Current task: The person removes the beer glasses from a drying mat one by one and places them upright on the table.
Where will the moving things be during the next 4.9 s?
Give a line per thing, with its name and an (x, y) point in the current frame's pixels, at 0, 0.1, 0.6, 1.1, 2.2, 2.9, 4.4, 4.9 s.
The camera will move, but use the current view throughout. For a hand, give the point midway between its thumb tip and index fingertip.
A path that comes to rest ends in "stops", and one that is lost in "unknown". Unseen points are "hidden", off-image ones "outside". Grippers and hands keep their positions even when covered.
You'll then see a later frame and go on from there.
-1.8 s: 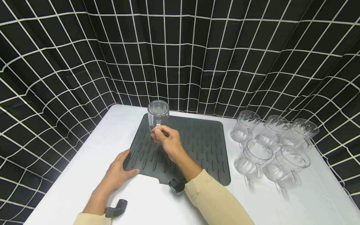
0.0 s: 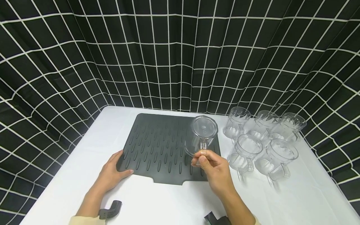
clear glass beer mug: (201, 136) (203, 138) (210, 138) (204, 145) (194, 151) (190, 141) (192, 149) (225, 136)
left hand: (131, 160) (131, 160) (131, 152) (148, 143) (181, 151) (178, 146) (186, 155) (168, 149)
right hand: (200, 158) (202, 158) (211, 161) (207, 164) (191, 179) (203, 161) (199, 174) (233, 163)

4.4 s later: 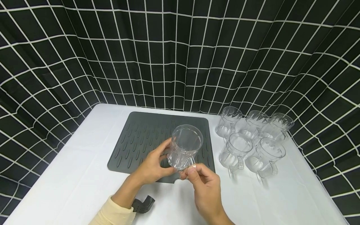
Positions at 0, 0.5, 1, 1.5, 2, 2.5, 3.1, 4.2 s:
clear glass beer mug: (184, 148) (218, 134) (250, 131) (275, 129) (307, 130) (329, 137) (307, 151) (296, 159)
left hand: (179, 153) (161, 147) (138, 145) (123, 149) (117, 152) (120, 160) stops
right hand: (192, 172) (224, 161) (257, 156) (286, 154) (319, 152) (344, 156) (321, 166) (309, 175)

